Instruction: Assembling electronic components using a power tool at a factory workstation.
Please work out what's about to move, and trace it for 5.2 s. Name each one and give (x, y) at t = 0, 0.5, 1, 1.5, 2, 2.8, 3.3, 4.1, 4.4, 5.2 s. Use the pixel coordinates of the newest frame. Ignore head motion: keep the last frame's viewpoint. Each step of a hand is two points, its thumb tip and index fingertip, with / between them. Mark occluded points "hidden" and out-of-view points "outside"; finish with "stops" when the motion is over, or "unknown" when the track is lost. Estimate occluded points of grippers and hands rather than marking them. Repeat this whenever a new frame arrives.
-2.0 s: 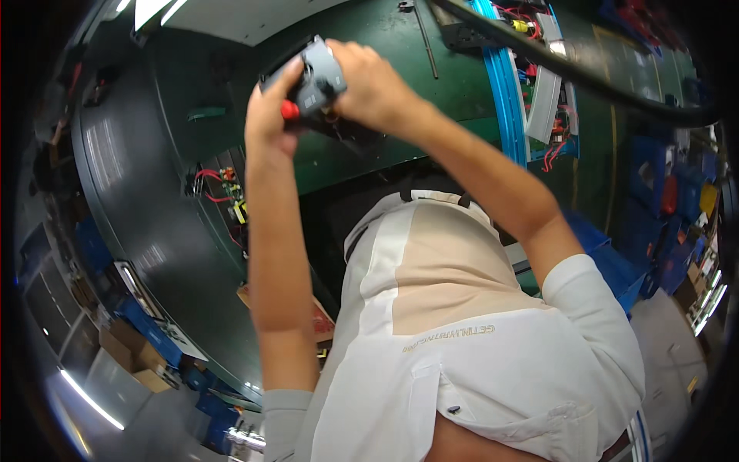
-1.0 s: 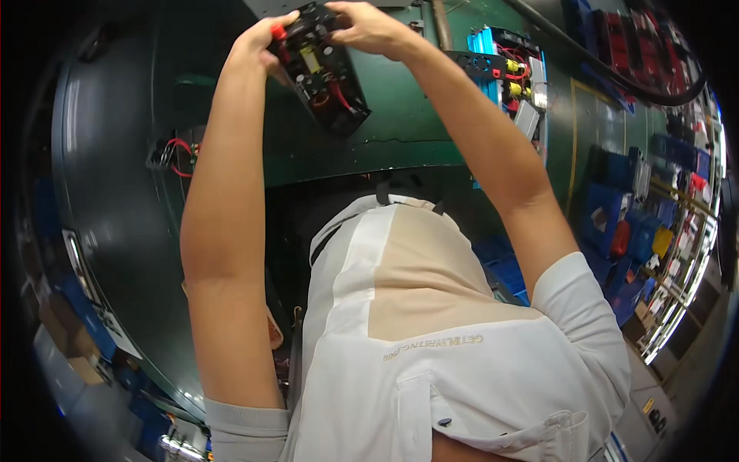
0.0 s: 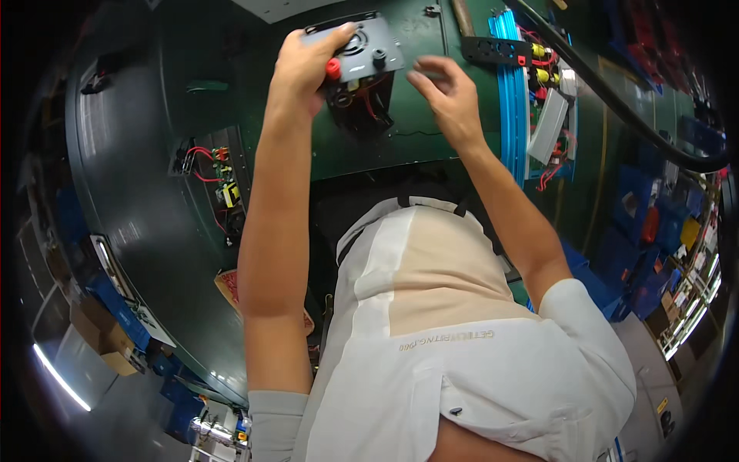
black power inverter chassis: (359, 75) (369, 66) (351, 107) (359, 128) (359, 121) (359, 121) (361, 119) (366, 121) (371, 118) (373, 113)
left hand: (353, 29)/(334, 36) (365, 6)/(355, 24) (345, 72)/(323, 67) (355, 101)/(331, 91) (361, 90)/(330, 85) (360, 91)/(328, 86) (367, 91)/(330, 88) (363, 93)/(334, 96) (365, 92)/(337, 97) (369, 88)/(335, 93)
right hand: (399, 91)/(410, 65) (374, 122)/(389, 111) (380, 135)/(391, 130) (384, 163)/(413, 79) (376, 134)/(393, 71) (374, 133)/(390, 79) (380, 139)/(391, 79) (396, 107)/(385, 27) unknown

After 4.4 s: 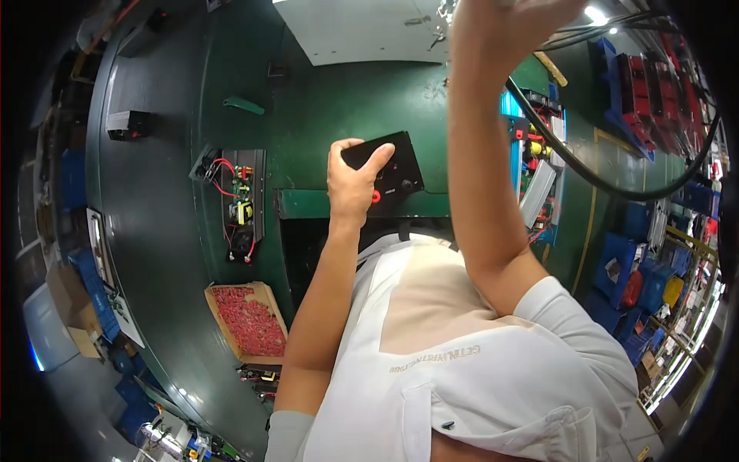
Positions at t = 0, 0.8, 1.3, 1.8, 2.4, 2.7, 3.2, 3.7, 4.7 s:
hanging power screwdriver: hidden (480, 93) (468, 90) (457, 93) (460, 93) (455, 91) (455, 93) (526, 53) (373, 83)
right hand: outside outside outside outside outside outside (433, 9)/outside unknown

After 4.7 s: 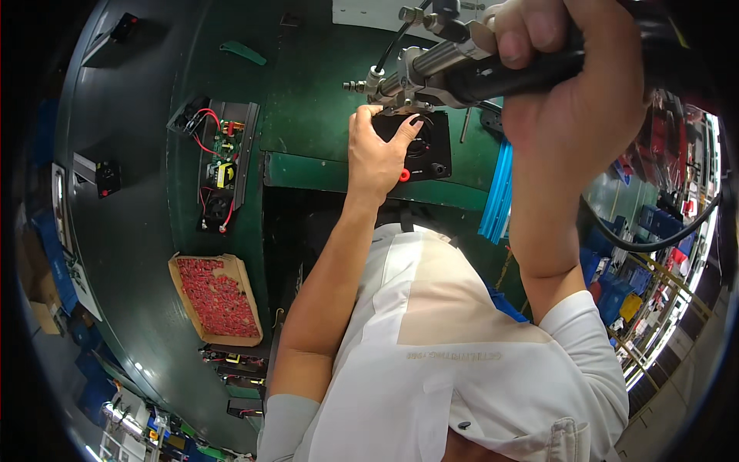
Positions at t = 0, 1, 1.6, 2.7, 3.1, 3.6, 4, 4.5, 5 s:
black power inverter chassis: (413, 147) (418, 145) (415, 144) (384, 150) (390, 164) (382, 133) (390, 128) stops
black socket end panel: hidden hidden hidden (423, 206) (396, 190) (386, 91) (401, 87) (398, 90) (393, 87)
hanging power screwdriver: (502, 67) (471, 58) (632, 54) (590, 56) stops
left hand: (418, 117)/(383, 114) (424, 120)/(378, 107) (366, 138)/(362, 129) (367, 146)/(378, 149) (363, 159)/(388, 165) (384, 123)/(365, 95) (391, 126)/(374, 91) (389, 131)/(375, 95) (380, 110)/(359, 93)

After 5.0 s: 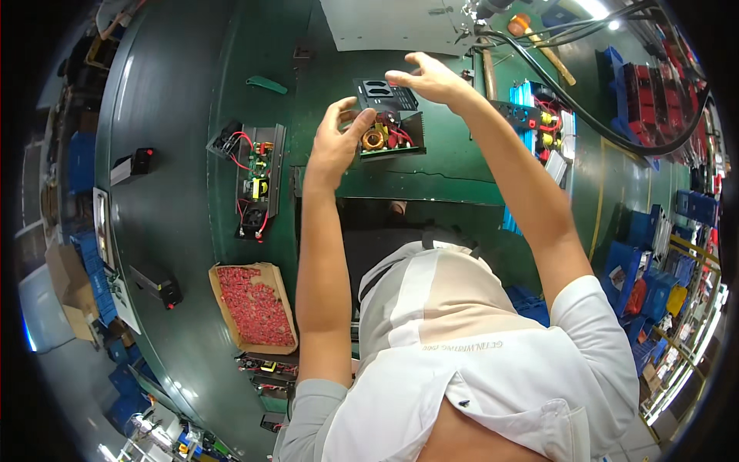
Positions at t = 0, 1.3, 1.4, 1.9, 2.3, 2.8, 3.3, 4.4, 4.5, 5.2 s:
black socket end panel: (386, 96) (389, 90) (389, 90) (396, 104) (387, 114) (384, 120) (385, 120) (398, 107) (404, 106) (394, 111)
left hand: (372, 113)/(358, 105) (447, 237)/(447, 233) (446, 234)/(445, 229) (373, 148)/(346, 112) (371, 142)/(347, 107) (369, 142)/(346, 105) (383, 152)/(349, 102) (393, 134)/(361, 91) (394, 135)/(362, 92) (392, 140)/(359, 100)
right hand: (385, 80)/(407, 56) (399, 79)/(389, 80) (399, 79)/(390, 80) (406, 89)/(398, 86) (397, 93)/(386, 85) (396, 128)/(388, 78) (385, 129)/(371, 88) (372, 82)/(366, 88) (376, 82)/(375, 87) (387, 72)/(383, 74)

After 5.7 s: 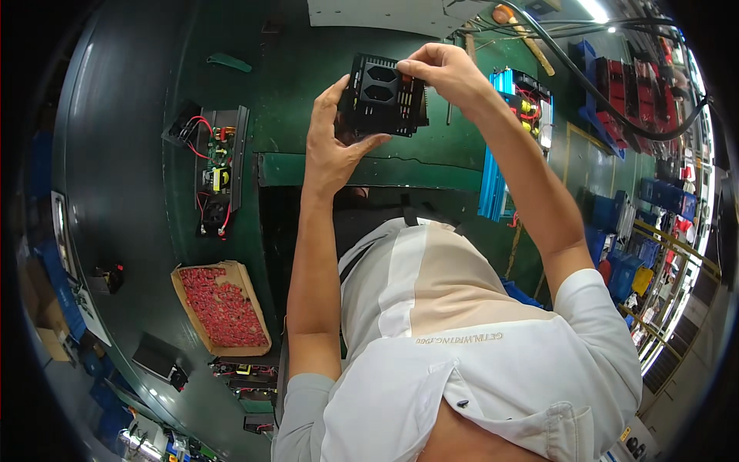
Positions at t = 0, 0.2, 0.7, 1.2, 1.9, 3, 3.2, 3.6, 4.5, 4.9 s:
black socket end panel: (385, 95) (380, 97) (383, 96) (382, 78) (377, 84) (384, 94) (383, 95) (392, 94) stops
right hand: (397, 62)/(401, 65) (392, 59)/(399, 65) (363, 84)/(359, 68) (372, 49)/(361, 43) (372, 58)/(361, 36) (375, 51)/(380, 60) (384, 50)/(386, 61) (404, 65)/(402, 69) (403, 63)/(399, 63) (400, 68)/(401, 65)

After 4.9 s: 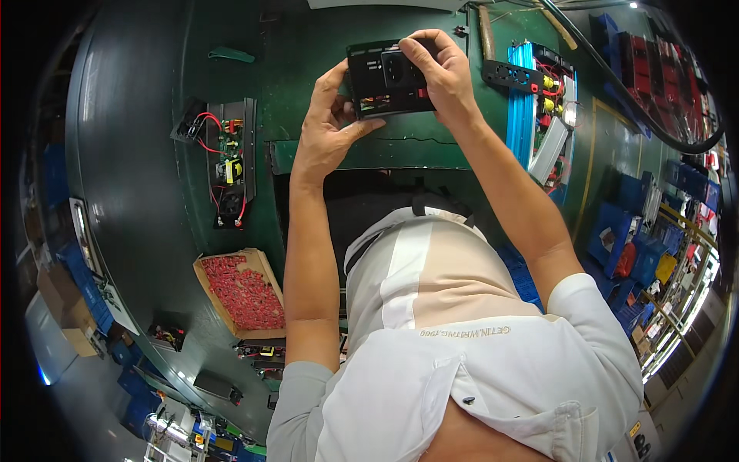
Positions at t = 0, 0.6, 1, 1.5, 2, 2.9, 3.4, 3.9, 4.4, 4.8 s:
left hand: (384, 125)/(354, 62) (412, 117)/(351, 60) (400, 97)/(346, 62) (397, 100)/(345, 63) (399, 99)/(345, 64) (393, 93)/(345, 64) (388, 91)/(342, 64) (386, 90)/(344, 64) (385, 89)/(342, 63) (388, 94)/(344, 62)
right hand: (399, 46)/(401, 43) (396, 50)/(405, 46) (400, 51)/(406, 53) (395, 54)/(404, 57) (395, 54)/(403, 57) (405, 52)/(398, 52) (405, 52)/(386, 58) stops

